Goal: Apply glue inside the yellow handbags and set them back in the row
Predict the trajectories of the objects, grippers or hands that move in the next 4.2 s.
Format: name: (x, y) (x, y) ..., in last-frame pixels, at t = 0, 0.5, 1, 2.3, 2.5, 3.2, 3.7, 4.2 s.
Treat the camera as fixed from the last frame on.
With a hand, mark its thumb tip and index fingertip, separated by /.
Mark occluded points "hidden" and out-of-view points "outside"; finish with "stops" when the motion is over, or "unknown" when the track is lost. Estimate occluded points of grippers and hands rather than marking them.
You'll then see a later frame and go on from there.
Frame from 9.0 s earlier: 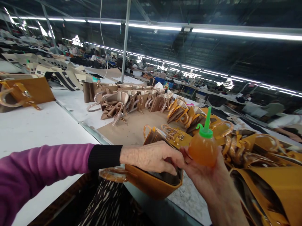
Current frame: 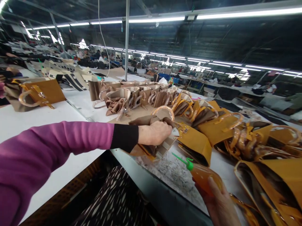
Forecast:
glue squeeze bottle with green nozzle: (206, 178) (193, 162) (189, 163) (186, 171) (184, 175) (178, 185) (180, 192) (180, 194)
yellow handbag with brown lining: (152, 138) (150, 142) (147, 147) (144, 152) stops
left hand: (161, 136)/(166, 131) (159, 138)/(163, 136) (155, 142)/(159, 142) (148, 150)/(155, 148) stops
right hand: (209, 175)/(205, 170) (191, 160)/(199, 157) (187, 163)/(194, 158) (185, 169)/(189, 164) (184, 173)/(188, 165) (179, 183)/(183, 174) (181, 191)/(184, 183) (179, 192)/(184, 184)

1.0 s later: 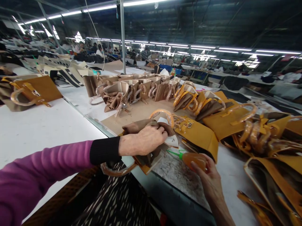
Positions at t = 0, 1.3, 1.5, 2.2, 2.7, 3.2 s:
glue squeeze bottle with green nozzle: (193, 161) (190, 169) (189, 173) (183, 186) (185, 193) (184, 194)
yellow handbag with brown lining: (147, 146) (144, 151) stops
left hand: (156, 140)/(161, 140) (149, 149)/(156, 146) stops
right hand: (192, 161)/(199, 155) (190, 168)/(194, 161) (189, 172)/(193, 163) (183, 184)/(187, 172) (186, 192)/(189, 182) (184, 193)/(188, 183)

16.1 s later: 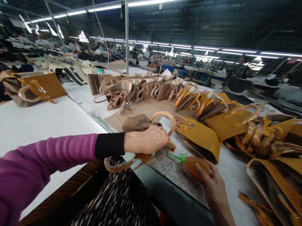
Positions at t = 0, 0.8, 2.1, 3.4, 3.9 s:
glue squeeze bottle with green nozzle: (195, 166) (193, 169) (187, 175) (186, 182) (183, 185)
right hand: (196, 163)/(199, 160) (195, 165)/(196, 162) (188, 171)/(189, 166) (187, 177)/(186, 173) (185, 182)/(185, 175)

